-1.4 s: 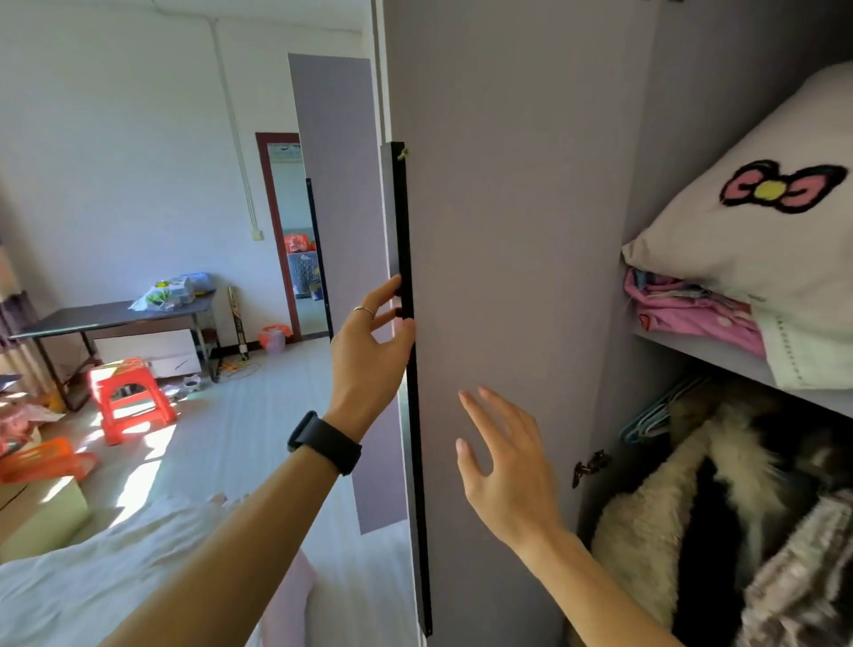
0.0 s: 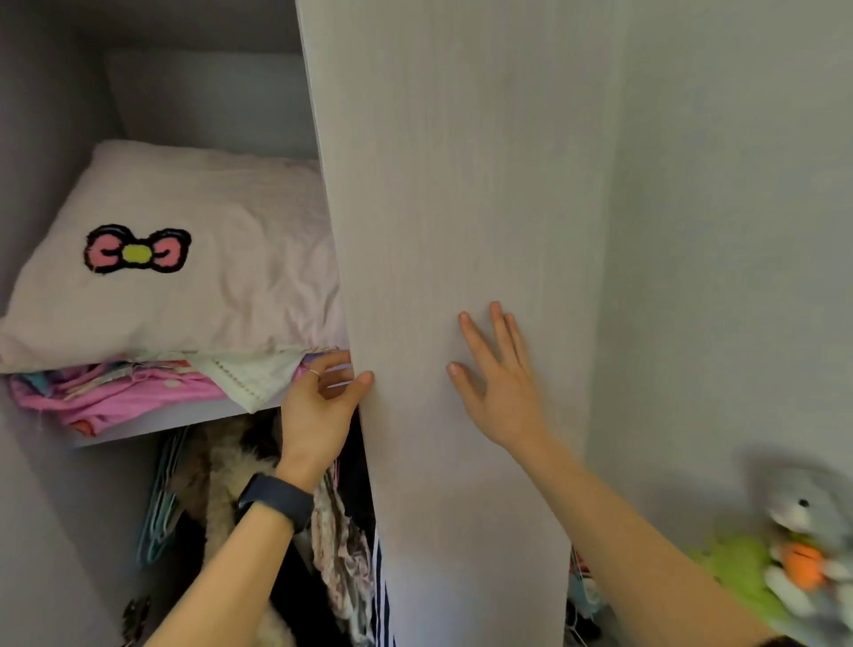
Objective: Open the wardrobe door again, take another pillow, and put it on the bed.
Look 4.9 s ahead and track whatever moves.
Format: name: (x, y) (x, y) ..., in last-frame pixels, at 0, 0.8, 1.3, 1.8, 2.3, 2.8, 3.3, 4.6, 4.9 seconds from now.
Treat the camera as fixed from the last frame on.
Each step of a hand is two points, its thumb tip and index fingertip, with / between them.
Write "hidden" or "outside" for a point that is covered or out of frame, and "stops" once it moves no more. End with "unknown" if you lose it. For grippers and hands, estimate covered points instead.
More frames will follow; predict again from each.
plain pale wardrobe door: (467, 320) (622, 489) (737, 430) (626, 231) stops
pink pillow with bow patch: (200, 260) (200, 260) (200, 260) (200, 260) (200, 260) (333, 240) (374, 245) (365, 282) (363, 308)
left hand: (369, 373)/(358, 357) (630, 544)/(680, 470) (753, 605)/outside (681, 577)/(709, 519) (400, 418)/(401, 379) (371, 304)/(286, 301) (334, 255)/(253, 229) (255, 263)/(188, 269) (253, 302)/(206, 304)
right hand: (455, 365)/(466, 320) outside/(696, 603) outside outside (497, 426)/(499, 406) (474, 290)/(512, 266) (435, 351)/(443, 322) (366, 204)/(386, 177) (418, 247)/(431, 214)

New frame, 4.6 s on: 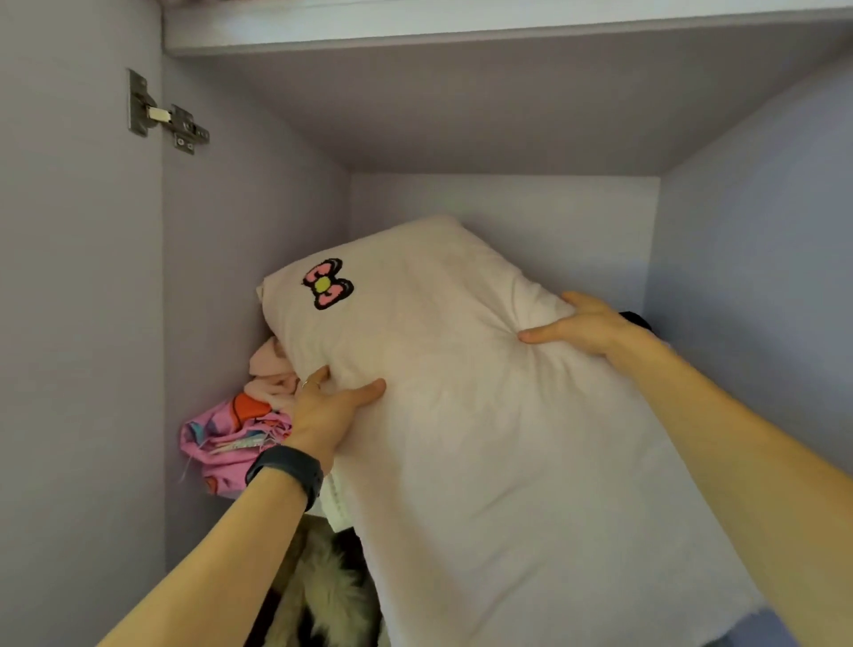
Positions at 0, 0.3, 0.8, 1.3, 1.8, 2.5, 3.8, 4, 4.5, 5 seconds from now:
pink pillow with bow patch: (486, 434) (460, 496) outside hidden hidden hidden hidden hidden hidden hidden
left hand: (382, 378)/(330, 366) (362, 424)/(333, 404) outside unknown
right hand: (515, 335)/(549, 304) (565, 411)/(593, 365) outside unknown

